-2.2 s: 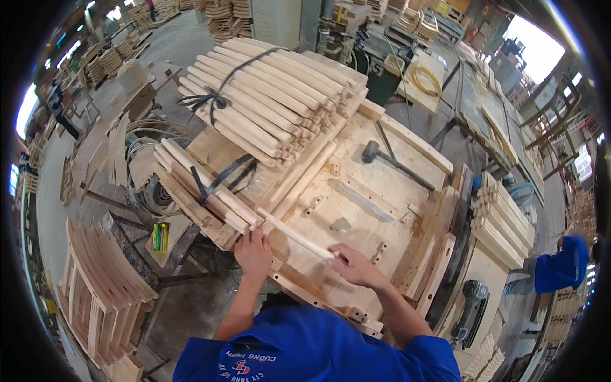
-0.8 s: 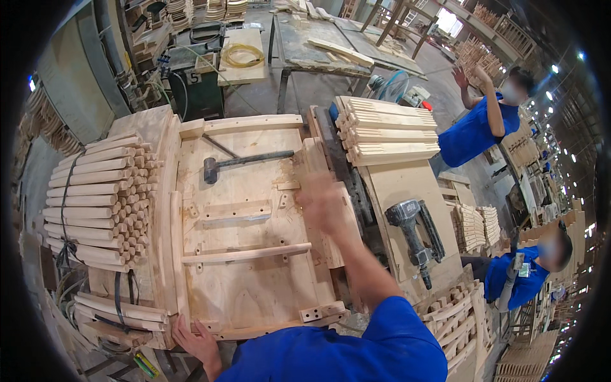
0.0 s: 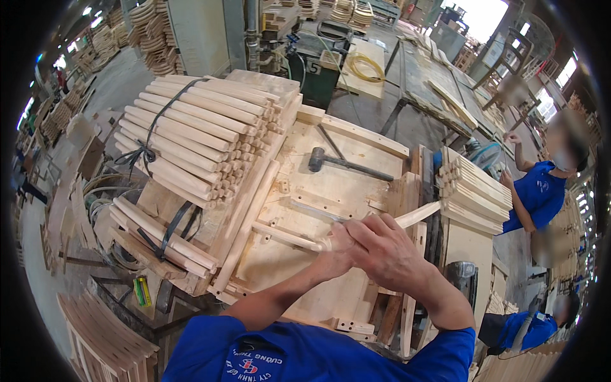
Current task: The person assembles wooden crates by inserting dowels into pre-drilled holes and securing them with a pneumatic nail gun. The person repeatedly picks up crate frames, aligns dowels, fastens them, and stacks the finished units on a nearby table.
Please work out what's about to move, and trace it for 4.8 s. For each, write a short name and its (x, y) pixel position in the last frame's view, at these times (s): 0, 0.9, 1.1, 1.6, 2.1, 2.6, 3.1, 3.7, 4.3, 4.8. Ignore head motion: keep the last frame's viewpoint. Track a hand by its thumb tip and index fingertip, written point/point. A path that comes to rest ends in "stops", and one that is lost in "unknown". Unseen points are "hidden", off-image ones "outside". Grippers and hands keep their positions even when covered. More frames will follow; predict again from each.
round wooden dowel: (304, 243) (304, 243) (304, 243) (304, 243) (315, 247) stops
flat grooved wooden slat: (391, 225) (333, 196) (330, 199) stops
curved wooden side rail: (412, 286) (412, 286) (412, 286) (412, 286) (399, 287) (384, 261) (380, 261) stops
left hand: (365, 241)/(368, 227) (283, 207)/(281, 212) (281, 210)/(280, 212) (293, 211)/(292, 213) (347, 265)/(342, 255) (346, 264)/(343, 255) (347, 263)/(343, 256) (347, 263)/(342, 257) (346, 265)/(342, 258) (364, 222)/(367, 206)
right hand: (358, 257)/(338, 232) (339, 207)/(338, 188) (334, 208)/(335, 194) (375, 252)/(393, 235) (382, 316)/(384, 317) (364, 300)/(372, 302) (361, 297)/(370, 300) stops

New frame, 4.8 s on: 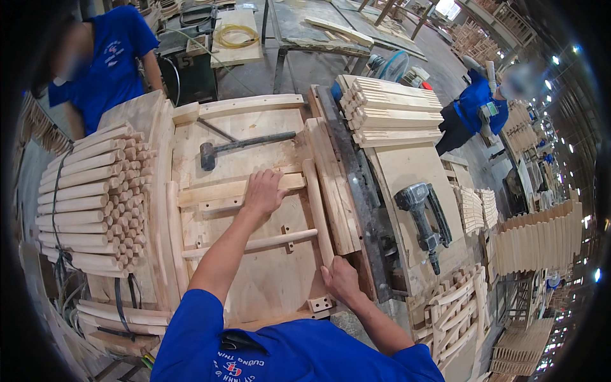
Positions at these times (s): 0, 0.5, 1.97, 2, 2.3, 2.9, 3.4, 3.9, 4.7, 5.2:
curved wooden side rail: (320, 224) (320, 223) (316, 226) (315, 226) (316, 229) (308, 231) stops
pneumatic nail gun: (422, 218) (422, 218) (422, 218) (422, 218) (422, 218) (424, 210) (353, 251) (311, 266) (276, 278) (210, 259)
left hand: (286, 191)/(282, 174) (286, 191)/(283, 174) (271, 201)/(249, 174) (270, 201)/(248, 174) (260, 205)/(239, 176) (261, 202)/(241, 174) (304, 262)/(315, 258) (275, 261)/(288, 261) (254, 280)/(272, 282) (199, 277)/(213, 269)
right hand: (323, 268)/(333, 266) (323, 269)/(334, 267) (324, 271)/(336, 275) (324, 271)/(336, 275) (329, 275)/(341, 278) (421, 223)/(435, 205) (358, 273)/(360, 239) (305, 286)/(320, 263) (301, 300)/(281, 272) (233, 281)/(215, 258)

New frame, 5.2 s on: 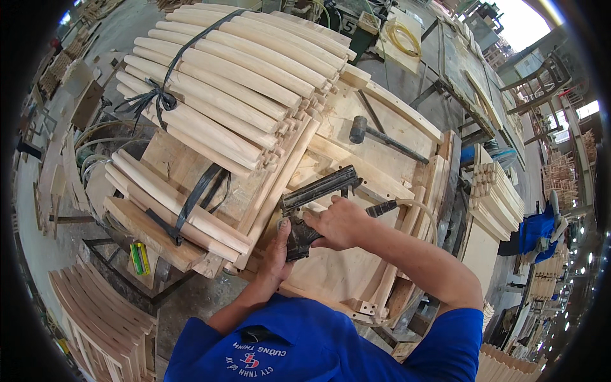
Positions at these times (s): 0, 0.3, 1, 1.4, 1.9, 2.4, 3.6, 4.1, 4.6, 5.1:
round wooden dowel: (342, 220) (342, 220) (342, 220) (342, 220) (342, 220) (385, 223) hidden hidden (76, 350) (78, 354)
flat grooved wooden slat: (361, 169) (361, 169) (361, 169) (361, 169) (361, 169) (413, 163) hidden hidden hidden hidden
curved wooden side rail: (277, 193) (277, 193) (277, 193) (277, 193) (277, 193) (305, 196) hidden hidden (95, 380) hidden
curved wooden side rail: (401, 248) (401, 248) (401, 248) (401, 248) (403, 247) (445, 275) hidden hidden (65, 322) (72, 329)
pneumatic nail gun: (317, 215) (317, 213) (436, 272) (472, 288) stops
left hand: (283, 220)/(298, 221) (285, 219)/(301, 219) (288, 247)/(280, 227) (288, 246)/(280, 224) (318, 276)/(316, 257) (292, 241)/(298, 210) unknown
right hand: (317, 246)/(313, 215) (318, 245)/(317, 216) (428, 284)/(438, 281) (465, 290)/(473, 292) (383, 284)/(393, 279) (411, 298)/(420, 280) unknown

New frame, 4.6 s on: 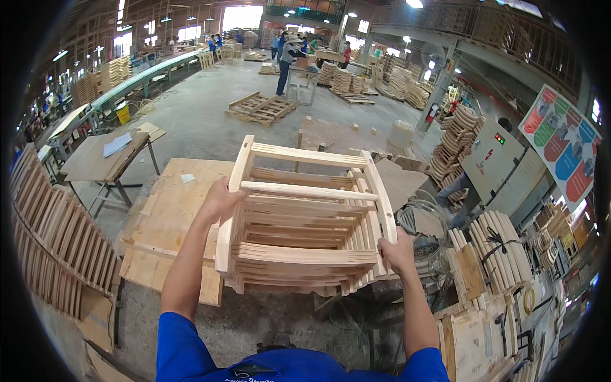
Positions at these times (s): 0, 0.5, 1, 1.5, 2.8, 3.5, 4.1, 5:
flat grooved wooden slat: (308, 156) (306, 161) (308, 162) (316, 168) (316, 168) (316, 168) hidden hidden
curved wooden side rail: (384, 202) (376, 209) (380, 208) (386, 219) stops
curved wooden side rail: hidden hidden hidden hidden hidden hidden (484, 362) (476, 312)
left hand: (243, 193)/(241, 184) (238, 196)/(240, 187) (246, 192)/(245, 186) (219, 206)/(222, 204) outside outside (457, 378)/(459, 372) (454, 325)/(451, 317)
right hand: (382, 240)/(385, 233) (375, 233)/(373, 227) (382, 232)/(378, 228) (400, 257)/(391, 253) unknown

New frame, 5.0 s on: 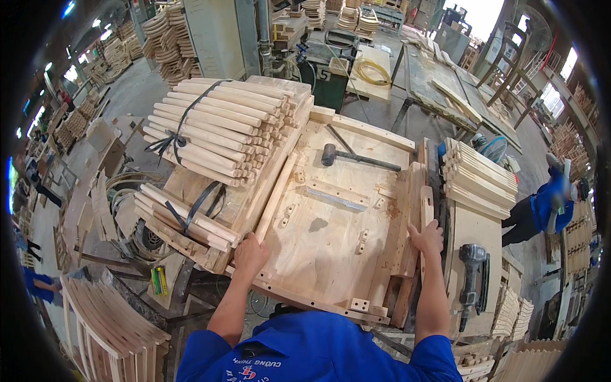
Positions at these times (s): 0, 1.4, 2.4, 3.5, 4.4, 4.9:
round wooden dowel: hidden (254, 249) (329, 232) stops
flat grooved wooden slat: hidden hidden hidden (479, 204) (427, 206) (354, 202)
left hand: (264, 245)/(252, 240) (252, 256)/(241, 250) (249, 256)/(240, 255) (265, 263)/(259, 252) (355, 245)/(352, 235) (310, 184)/(316, 195)
right hand: (408, 227)/(435, 223) (299, 276)/(298, 267) (344, 245)/(344, 236) (456, 202)/(461, 192) (422, 213)/(419, 195) (362, 214)/(363, 191)

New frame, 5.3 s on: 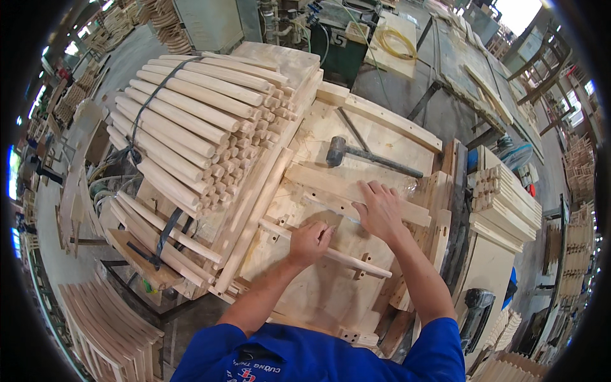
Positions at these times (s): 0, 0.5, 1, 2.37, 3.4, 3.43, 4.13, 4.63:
curved wooden side rail: (435, 263) (435, 263) (435, 263) (392, 268) (392, 269) (393, 268) (393, 269) (388, 268)
left hand: (333, 227)/(326, 232) (332, 229)/(326, 232) (333, 229)/(328, 231) (360, 269)/(357, 262) (389, 226)/(394, 209) (389, 226)/(394, 209) (366, 227)/(366, 187) (366, 229)/(364, 186)
right hand: (357, 205)/(361, 183) (345, 205)/(353, 191) (399, 269)/(420, 252) (368, 312)/(378, 314) stops

